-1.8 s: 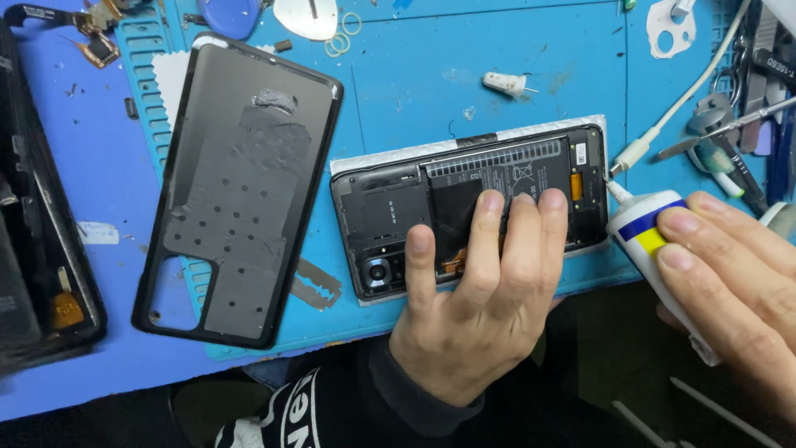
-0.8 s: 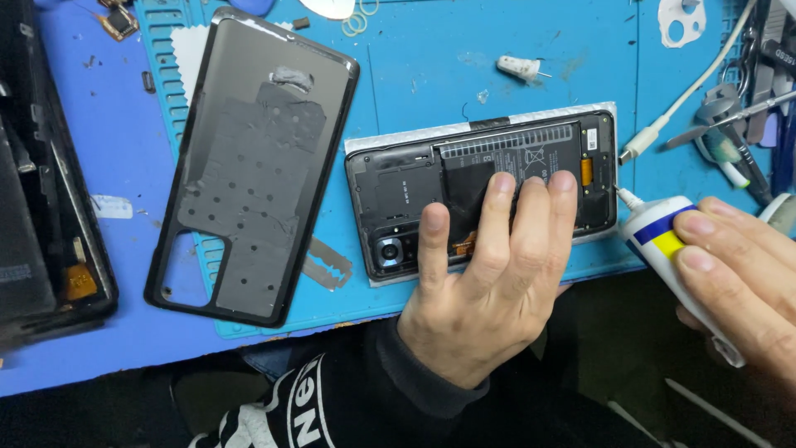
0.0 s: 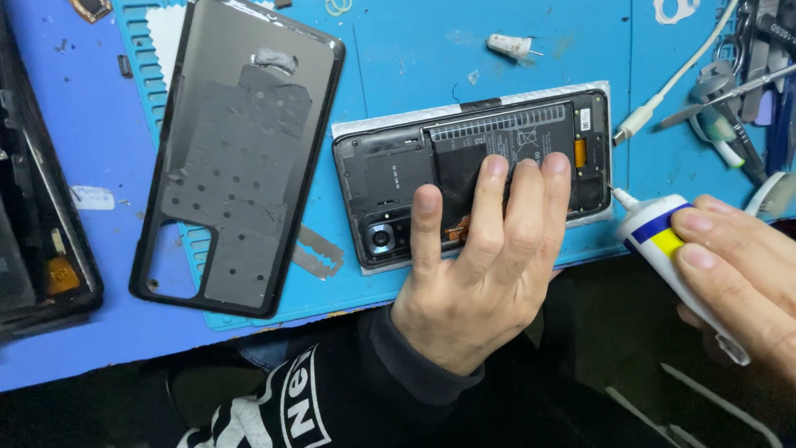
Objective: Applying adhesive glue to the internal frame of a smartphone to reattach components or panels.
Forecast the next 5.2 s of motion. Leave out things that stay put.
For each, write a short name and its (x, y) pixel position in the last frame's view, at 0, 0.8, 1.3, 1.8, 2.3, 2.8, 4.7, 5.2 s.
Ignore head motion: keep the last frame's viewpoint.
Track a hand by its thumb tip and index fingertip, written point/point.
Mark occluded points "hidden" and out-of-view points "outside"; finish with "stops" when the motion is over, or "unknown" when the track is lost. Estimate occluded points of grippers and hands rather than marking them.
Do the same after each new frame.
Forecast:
white, blue and yellow glue tube: (678, 260) (691, 269) (689, 276) (679, 280) (671, 285) (672, 285) (671, 282) (638, 237)
left hand: (527, 210)/(548, 163) (525, 212)/(554, 163) (527, 213)/(557, 164) (525, 216)/(554, 166) (528, 218)/(558, 166) (534, 215)/(555, 165) (543, 227)/(560, 172) (651, 319)/(704, 254)
right hand: (677, 300)/(692, 253) (732, 306)/(718, 253) (718, 327)/(713, 277) (697, 317)/(709, 278) (687, 324)/(699, 281) (686, 322)/(694, 278) (711, 298)/(709, 252) unknown

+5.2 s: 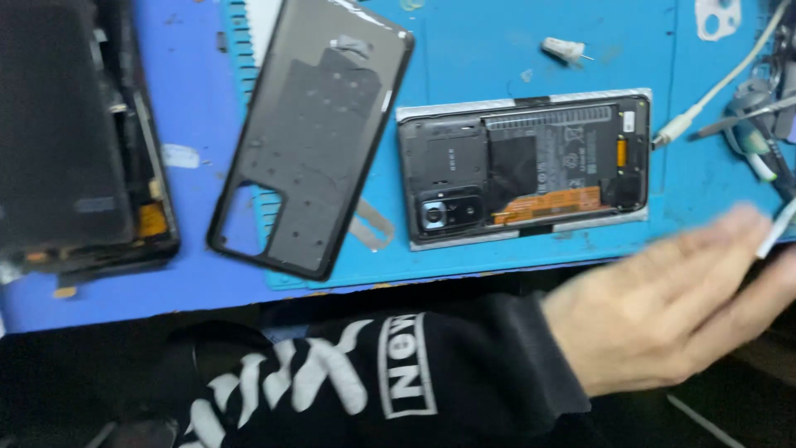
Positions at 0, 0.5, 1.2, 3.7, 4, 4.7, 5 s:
white, blue and yellow glue tube: (677, 249) (638, 171) (623, 182) hidden (591, 189) (513, 191) (505, 193)
left hand: (689, 320)/(745, 261) (509, 403)/(559, 361) (421, 294)/(452, 223) (419, 296)/(452, 219) (442, 289)/(470, 234) (449, 293)/(469, 238) (449, 292)/(472, 241)

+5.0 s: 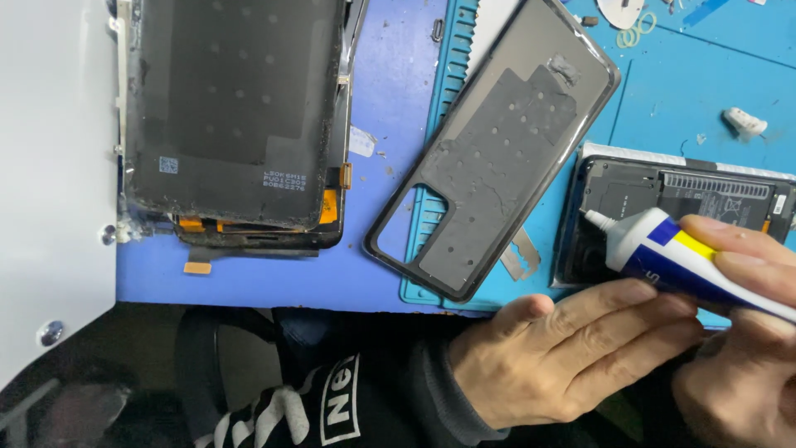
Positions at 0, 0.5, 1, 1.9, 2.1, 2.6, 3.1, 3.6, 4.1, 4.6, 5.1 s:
white, blue and yellow glue tube: (688, 263) (694, 256) (690, 262) (681, 264) (678, 263) (676, 266) (672, 269) (671, 274) (665, 280) stops
left hand: (626, 356)/(677, 310) (629, 351)/(680, 310) (624, 355)/(672, 313) (620, 353)/(669, 319) (621, 349)/(670, 318) (619, 357)/(667, 322) (602, 356)/(665, 326) (598, 353)/(664, 336) (593, 359)/(659, 343) (586, 365)/(656, 348) (586, 360)/(658, 347)
right hand: (746, 295)/(727, 285) (747, 289)/(735, 276) (747, 289)/(733, 267) (718, 290)/(728, 273) (703, 300)/(728, 259) (685, 303)/(724, 253) (716, 312)/(722, 264) (699, 297)/(704, 268) (698, 305)/(699, 282) (675, 326)/(691, 273) (676, 316)/(659, 271)

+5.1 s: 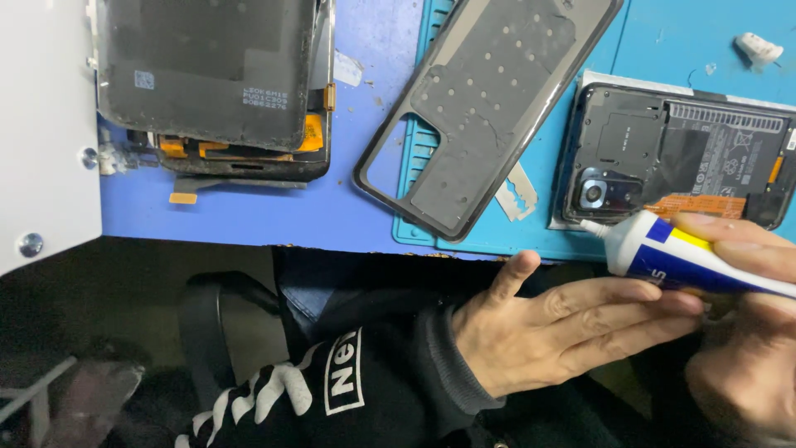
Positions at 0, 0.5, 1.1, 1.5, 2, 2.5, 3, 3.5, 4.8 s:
white, blue and yellow glue tube: (690, 258) (697, 259) (699, 260) (699, 263) (705, 266) (711, 271) (715, 271) (718, 273) (719, 278)
left hand: (599, 336)/(677, 319) (602, 339)/(670, 325) (604, 340)/(674, 323) (604, 339)/(676, 324) (612, 340)/(677, 320) (610, 343)/(681, 325) (614, 345)/(687, 328) (619, 349)/(691, 329) (627, 351)/(699, 333)
right hand: (704, 293)/(685, 246) (703, 267)/(715, 249) (744, 271)/(722, 265) (779, 292)/(721, 281) (795, 311)/(733, 278) outside/(736, 290) (793, 302)/(741, 296) (766, 299)/(749, 294) (755, 293)/(754, 286)

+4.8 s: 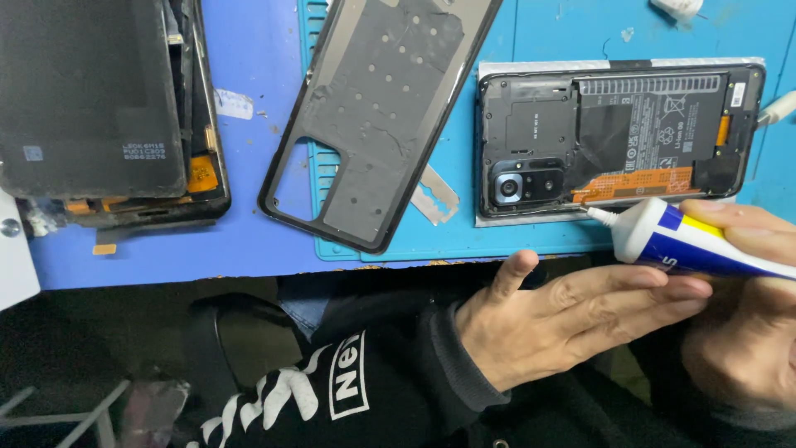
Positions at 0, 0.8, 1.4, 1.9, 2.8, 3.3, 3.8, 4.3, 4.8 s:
white, blue and yellow glue tube: (696, 244) (702, 245) (705, 246) (712, 245) (718, 247) (719, 252) (728, 253) (727, 254) (738, 257)
left hand: (605, 330)/(669, 309) (609, 332)/(675, 312) (609, 330)/(679, 313) (615, 332)/(683, 315) (618, 332)/(689, 316) (627, 335)/(693, 318) (635, 334)/(711, 311) (632, 333)/(709, 313) (649, 334)/(726, 310)
right hand: (736, 256)/(733, 249) (716, 264)/(735, 255) (699, 269)/(728, 229) (730, 267)/(740, 230) (734, 269)/(746, 253) (739, 273)/(748, 261) (768, 272)/(761, 269) (765, 271)/(766, 265) (774, 267)/(773, 268)

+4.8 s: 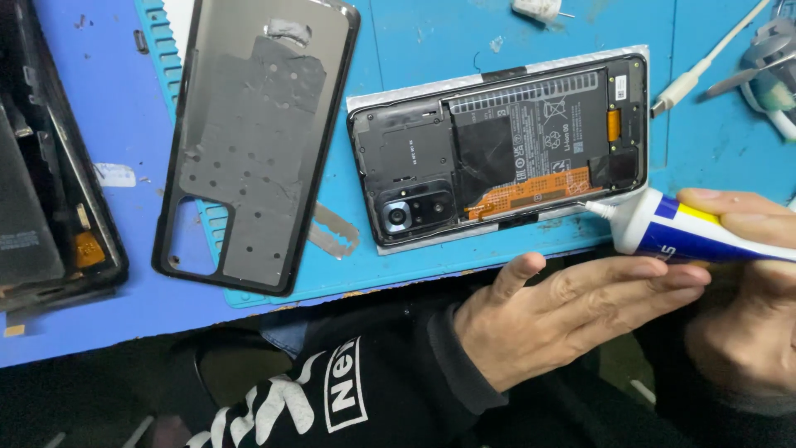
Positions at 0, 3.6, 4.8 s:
white, blue and yellow glue tube: (694, 231) (499, 181) (461, 167)
left hand: (616, 320)/(683, 291) (480, 328)/(497, 273) (472, 303)/(479, 238)
right hand: (731, 238)/(728, 241) (536, 193)/(505, 125) (504, 169)/(478, 137)

